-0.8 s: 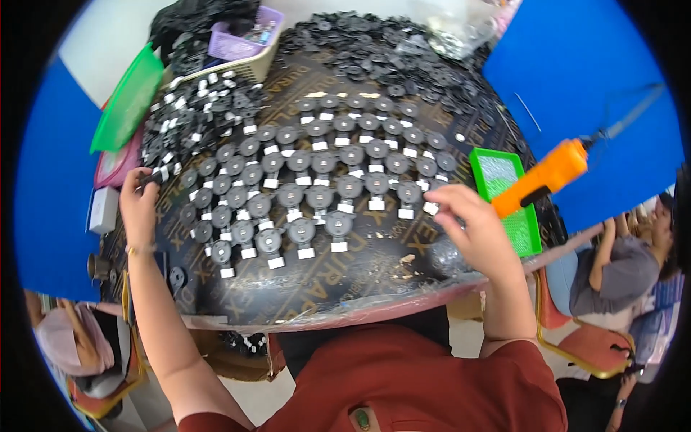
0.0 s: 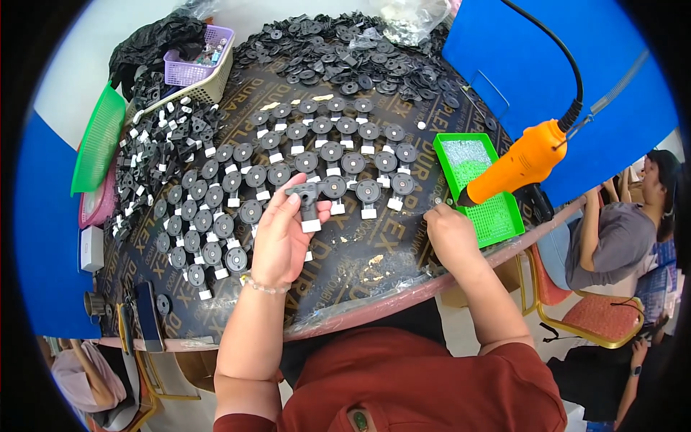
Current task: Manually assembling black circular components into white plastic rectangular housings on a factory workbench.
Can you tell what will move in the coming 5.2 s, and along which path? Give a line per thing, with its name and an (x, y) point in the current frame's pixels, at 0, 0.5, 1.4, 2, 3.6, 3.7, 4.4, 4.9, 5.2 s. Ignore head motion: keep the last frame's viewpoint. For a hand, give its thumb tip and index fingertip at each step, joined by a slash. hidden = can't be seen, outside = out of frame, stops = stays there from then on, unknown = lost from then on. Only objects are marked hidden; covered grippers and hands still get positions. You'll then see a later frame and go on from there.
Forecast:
black bracket with white tab: (307, 202) (349, 226) (326, 210) (312, 203) (324, 222) (324, 222) (151, 281) (176, 288) (176, 288)
black round disc: hidden hidden hidden (342, 55) (327, 208) (327, 208) (147, 274) (170, 280) (170, 280)
small metal ring: hidden (361, 214) (327, 202) (311, 199) hidden hidden hidden hidden hidden
left hand: (298, 197)/(304, 177) (345, 227)/(351, 202) (314, 203)/(323, 187) (297, 197)/(307, 181) (304, 201)/(324, 186) (306, 201)/(325, 186) (153, 274)/(141, 265) (147, 253)/(139, 251) (131, 235)/(124, 222)
right hand: (435, 227)/(432, 224) (375, 223)/(373, 202) (365, 73)/(363, 70) (341, 58)/(343, 53) (338, 222)/(317, 189) (338, 223)/(316, 189) (352, 194)/(343, 153) (349, 193)/(337, 159) (355, 197)/(343, 168)

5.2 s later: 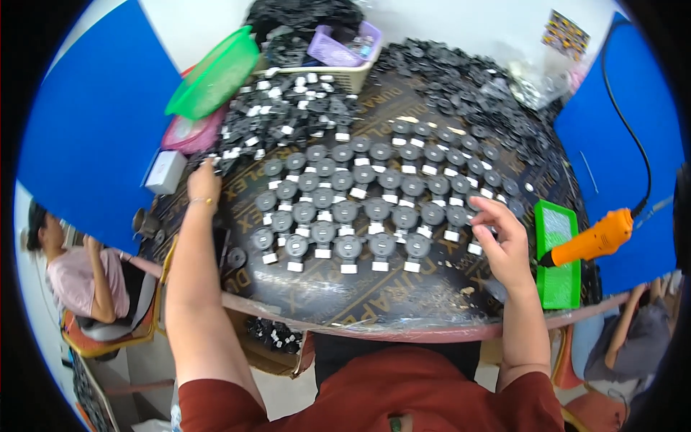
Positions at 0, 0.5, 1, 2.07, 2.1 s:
black bracket with white tab: (213, 164) (224, 147) (455, 224) (448, 238) (448, 237)
left hand: (217, 176)/(214, 161) (213, 130)/(216, 118) (452, 219)/(457, 200) (451, 231)/(456, 219) (451, 232)/(457, 219)
right hand: (478, 230)/(477, 202) (514, 271)/(511, 269) (510, 276)/(508, 275) (491, 147)/(490, 137) (491, 140)/(489, 131)

